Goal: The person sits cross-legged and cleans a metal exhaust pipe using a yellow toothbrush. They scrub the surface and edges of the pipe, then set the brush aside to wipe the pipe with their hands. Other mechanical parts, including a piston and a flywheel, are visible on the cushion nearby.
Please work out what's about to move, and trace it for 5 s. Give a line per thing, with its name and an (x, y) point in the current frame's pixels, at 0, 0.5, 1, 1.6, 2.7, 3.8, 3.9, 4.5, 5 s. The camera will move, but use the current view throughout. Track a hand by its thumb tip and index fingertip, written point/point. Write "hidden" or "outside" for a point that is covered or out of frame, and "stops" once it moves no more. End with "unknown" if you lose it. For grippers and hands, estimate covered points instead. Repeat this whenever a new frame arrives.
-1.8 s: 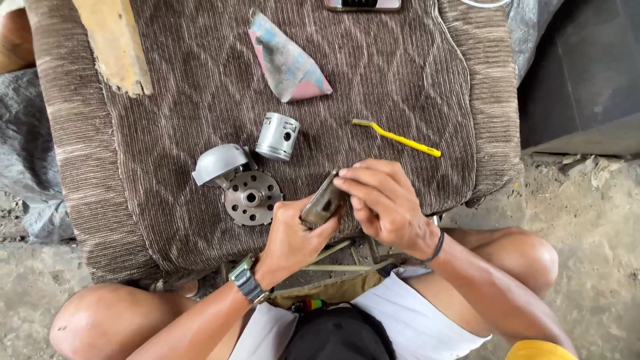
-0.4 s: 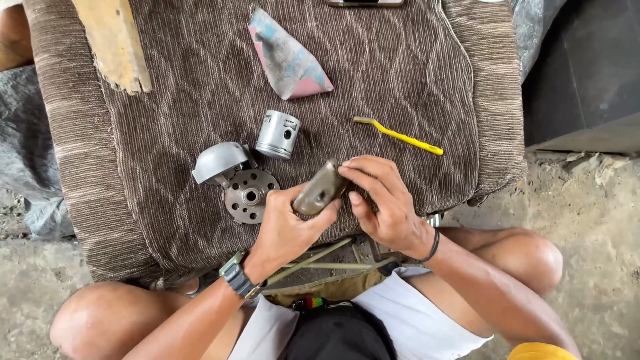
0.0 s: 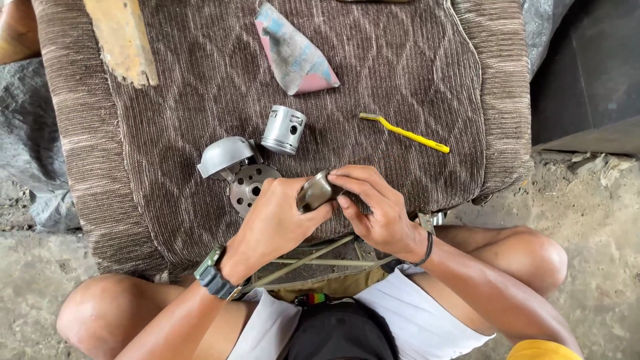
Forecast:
dark metal exhaust pipe piece: (317, 191) (322, 194) (324, 197) stops
left hand: (331, 200)/(312, 217) (335, 199)/(319, 219) (336, 197)/(320, 219) (340, 217)/(318, 227) (338, 212)/(315, 221) (340, 219)/(320, 221) stops
right hand: (341, 198)/(332, 179) (338, 210)/(324, 188) (334, 202)/(326, 188) (337, 198)/(335, 195) (331, 197)/(333, 191) (322, 201)/(332, 198) (329, 199)/(332, 197) (317, 206)/(323, 192) (318, 204)/(321, 188)

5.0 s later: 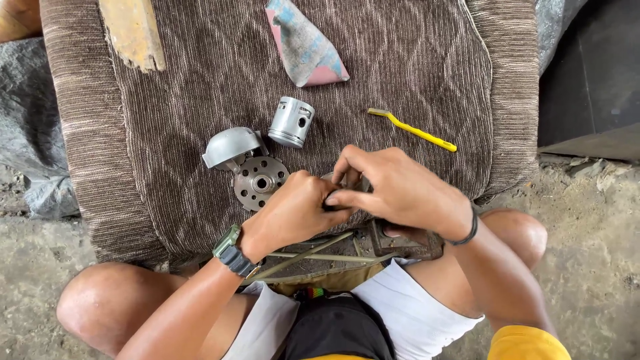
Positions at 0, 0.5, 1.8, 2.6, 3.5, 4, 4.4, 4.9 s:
dark metal exhaust pipe piece: (337, 191) (340, 192) (342, 193) (342, 195) (350, 192) stops
left hand: (347, 214)/(326, 216) (349, 216)/(325, 219) (352, 210)/(325, 221) (353, 212)/(330, 218) (363, 209)/(337, 218) stops
right hand: (330, 198)/(333, 183) (338, 193)/(335, 175) (335, 199)/(336, 177) (346, 188)/(347, 178) (357, 180)/(358, 180) (362, 180)/(355, 174) (363, 183)/(351, 167) (350, 186)/(348, 168)

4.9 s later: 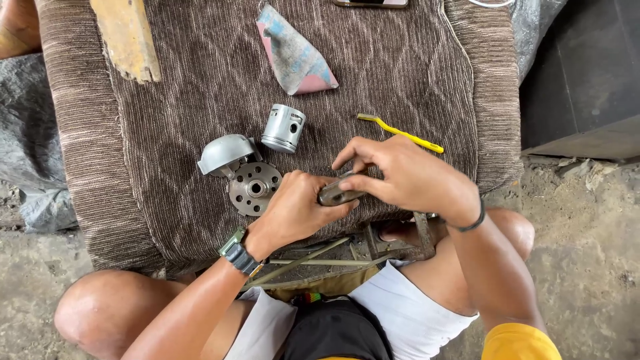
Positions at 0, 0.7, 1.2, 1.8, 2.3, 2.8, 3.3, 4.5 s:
right hand: (338, 183)/(336, 167) (339, 182)/(336, 165) (346, 181)/(341, 164) (332, 189)/(327, 166) (335, 191)/(333, 177) (339, 184)/(326, 152) (343, 180)/(323, 152) (352, 177)/(354, 162)

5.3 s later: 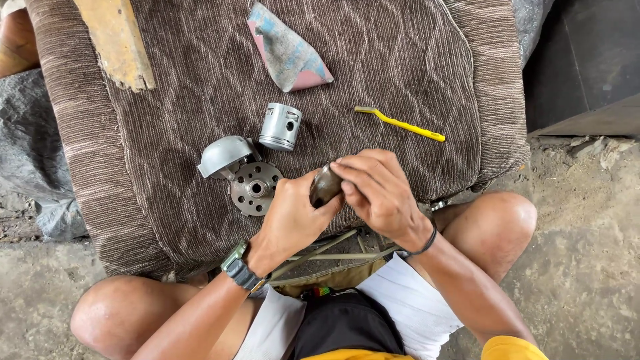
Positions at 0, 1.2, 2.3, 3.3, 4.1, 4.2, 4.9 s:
left hand: (341, 190)/(326, 202) (338, 194)/(330, 204) (339, 198)/(327, 213) (336, 207)/(332, 209) (332, 217)/(316, 220) (334, 209)/(317, 220) (337, 206)/(314, 221)
right hand: (340, 187)/(333, 171) (341, 186)/(331, 178) (334, 197)/(321, 186) (357, 200)/(342, 181) (345, 218)/(333, 193) (358, 197)/(344, 174) (371, 179)/(358, 162)

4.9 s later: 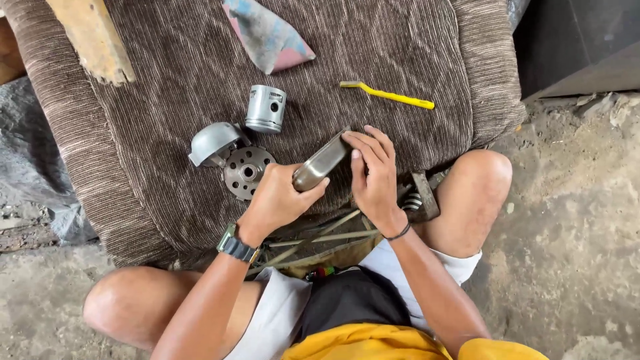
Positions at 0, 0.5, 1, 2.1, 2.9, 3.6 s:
right hand: (357, 151)/(344, 135) (334, 182)/(319, 161) (358, 154)/(343, 133) (346, 170)/(328, 152) (358, 156)/(340, 139) (353, 152)/(338, 136)

